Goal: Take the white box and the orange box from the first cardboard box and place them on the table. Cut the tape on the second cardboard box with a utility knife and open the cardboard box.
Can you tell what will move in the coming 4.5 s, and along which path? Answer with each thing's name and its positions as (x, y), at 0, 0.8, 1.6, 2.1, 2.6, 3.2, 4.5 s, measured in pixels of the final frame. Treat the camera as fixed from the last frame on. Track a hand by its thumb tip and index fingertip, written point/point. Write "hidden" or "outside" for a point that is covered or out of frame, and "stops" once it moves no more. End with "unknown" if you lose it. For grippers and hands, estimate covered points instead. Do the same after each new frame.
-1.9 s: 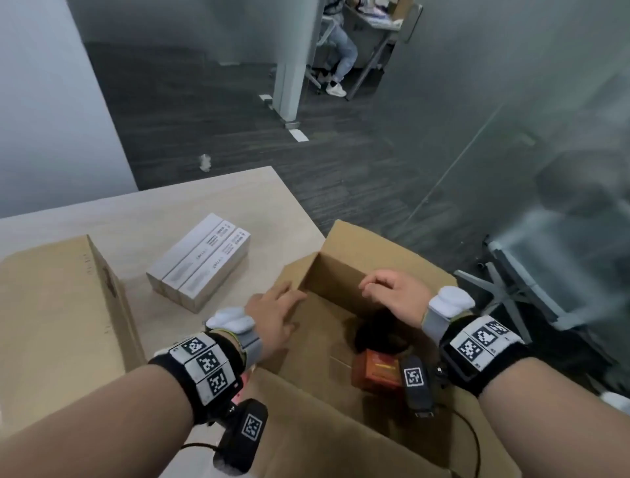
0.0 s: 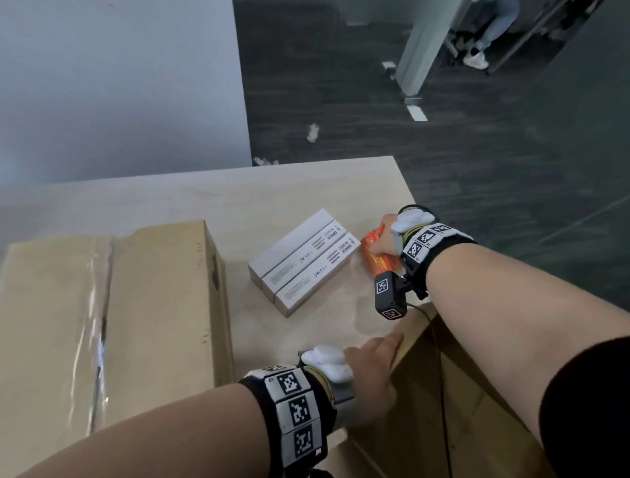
cardboard box with open flaps: (448, 414) (448, 414) (474, 411) (504, 371) outside (485, 412) outside
pink utility knife: (321, 420) (321, 420) (309, 435) hidden hidden hidden outside
left hand: (382, 373)/(399, 323) (402, 383)/(392, 331) (319, 421)/(315, 389) (338, 413)/(344, 411) outside outside outside
right hand: (372, 249)/(384, 230) (380, 260)/(385, 250) outside outside outside outside outside

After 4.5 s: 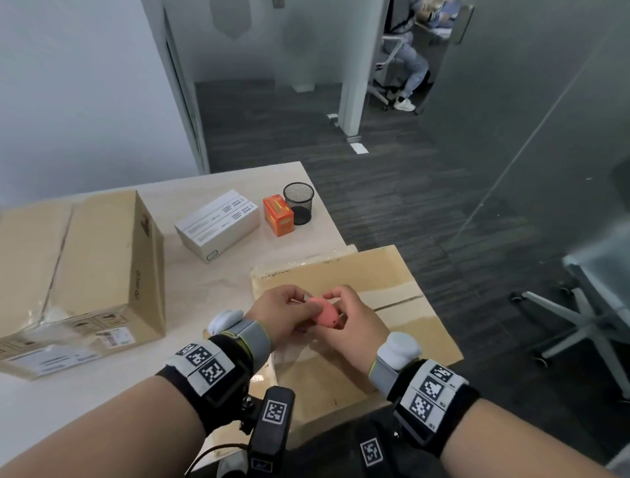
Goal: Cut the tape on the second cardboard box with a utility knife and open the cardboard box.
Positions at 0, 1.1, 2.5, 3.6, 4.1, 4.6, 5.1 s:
pink utility knife: (325, 312) (274, 318) (332, 307) (283, 324) (279, 328) (322, 315) (355, 307)
left hand: (321, 305)/(313, 306) (288, 362)/(275, 283) (293, 360)/(279, 285) (293, 363)/(278, 287) (292, 364)/(279, 288) (292, 364)/(280, 289) (318, 333)/(287, 288)
right hand: (309, 329)/(321, 299) (275, 325)/(268, 324) (335, 311)/(328, 313) (286, 326)/(278, 326) (282, 329)/(276, 328) (323, 316)/(318, 319) (358, 308)/(349, 313)

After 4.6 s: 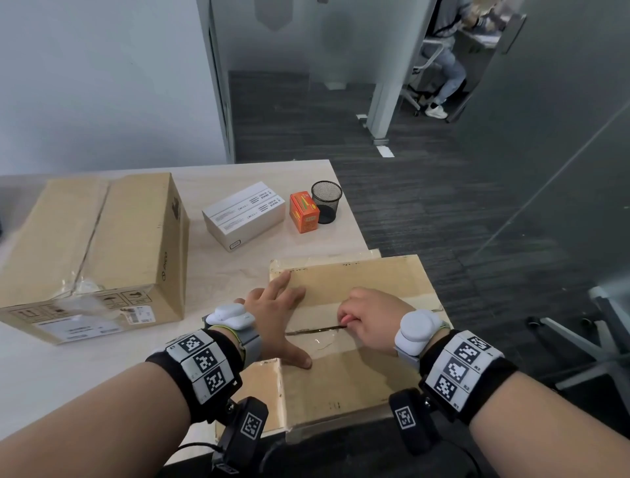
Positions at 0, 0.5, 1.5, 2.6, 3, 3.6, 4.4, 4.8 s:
cardboard box with open flaps: (354, 337) (354, 337) (354, 337) (333, 316) (325, 316) (314, 313) stops
pink utility knife: (346, 319) (378, 316) (447, 306) (425, 291) (418, 310) (421, 317) (414, 288) (410, 291)
left hand: (310, 364)/(303, 287) (339, 336)/(310, 287) (381, 348)/(373, 280) (347, 304)/(332, 253) (348, 326)/(340, 259) (399, 347)/(368, 307) (394, 333)/(373, 291) (394, 332)/(374, 291)
right hand: (345, 320)/(339, 322) (380, 316)/(371, 320) (452, 307)/(442, 311) (418, 286)/(415, 286) (408, 303)/(409, 303) (414, 309)/(414, 308) (417, 285)/(409, 276) (409, 285)/(402, 279)

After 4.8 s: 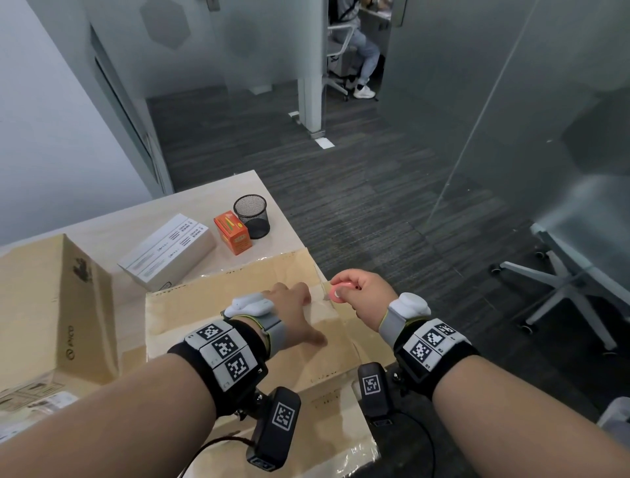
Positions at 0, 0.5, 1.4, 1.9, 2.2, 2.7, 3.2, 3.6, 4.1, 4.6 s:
pink utility knife: (340, 293) (344, 296) (344, 311) (347, 295) (339, 285) (331, 293) (350, 296) (330, 296) (202, 322) (99, 358)
left hand: (329, 341)/(305, 303) (330, 342)/(305, 304) (318, 343)/(304, 309) (293, 322)/(296, 272) (284, 320)/(289, 265) (285, 320)/(285, 283) (279, 312)/(272, 292) (223, 336)/(215, 322) (209, 320)/(219, 331) (101, 355)/(114, 368)
right hand: (337, 287)/(329, 283) (344, 291)/(334, 288) (347, 309)/(337, 308) (345, 293)/(342, 287) (338, 282)/(337, 276) (331, 289)/(326, 284) (356, 293)/(349, 293) (328, 290)/(329, 286) (202, 322)/(213, 322) (151, 378)/(165, 354)

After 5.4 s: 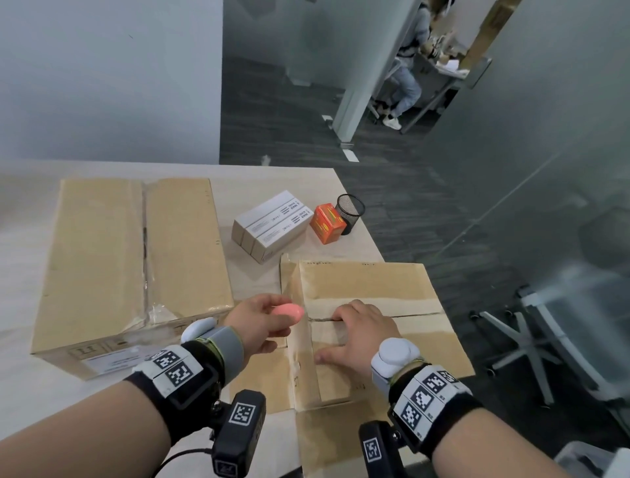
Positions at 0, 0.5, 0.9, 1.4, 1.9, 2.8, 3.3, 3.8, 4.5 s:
pink utility knife: (288, 312) (295, 309) (301, 309) (305, 309) (301, 314) (303, 320) (304, 323) (304, 323) (302, 317)
left hand: (297, 316)/(292, 303) (297, 308)/(288, 301) (303, 309)/(300, 302) (307, 311)/(302, 302) (305, 316)/(294, 309) (308, 320)/(294, 315) (307, 324)/(293, 316) (307, 323)/(297, 312) (304, 320)/(291, 309)
right hand: (312, 357)/(331, 319) (314, 360)/(340, 329) (313, 358)/(337, 329) (314, 353)/(335, 332) (314, 350)/(336, 330) (315, 351)/(337, 331) (317, 343)/(339, 332) (318, 339)/(338, 333) (320, 338)/(343, 330)

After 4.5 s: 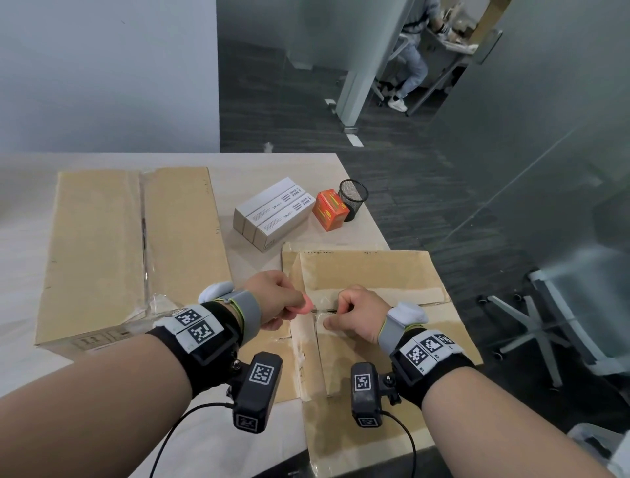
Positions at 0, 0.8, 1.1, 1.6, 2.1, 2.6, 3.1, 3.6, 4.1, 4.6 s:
cardboard box with open flaps: (374, 322) (374, 322) (374, 322) (374, 322) (374, 322) (374, 322) (374, 322) (374, 322) (372, 336) (394, 352)
pink utility knife: (302, 305) (288, 312) (282, 309) (284, 297) (299, 306) (305, 307) (279, 327) (228, 378) stops
left hand: (304, 308)/(291, 297) (291, 311)/(278, 304) (282, 305)/(274, 303) (283, 294)/(277, 293) (297, 306)/(289, 302) (302, 310)/(295, 303) (284, 326)/(276, 320) (228, 370)/(237, 367) (324, 301)/(335, 300) (339, 318)/(345, 290)
right hand: (322, 325)/(345, 318) (344, 303)/(341, 287) (330, 317)/(316, 275) (330, 310)/(315, 265) (330, 314)/(314, 268) (330, 312)/(313, 267) (330, 309)/(316, 272) (339, 304)/(325, 284) (380, 312)/(382, 315) (446, 379)/(438, 372)

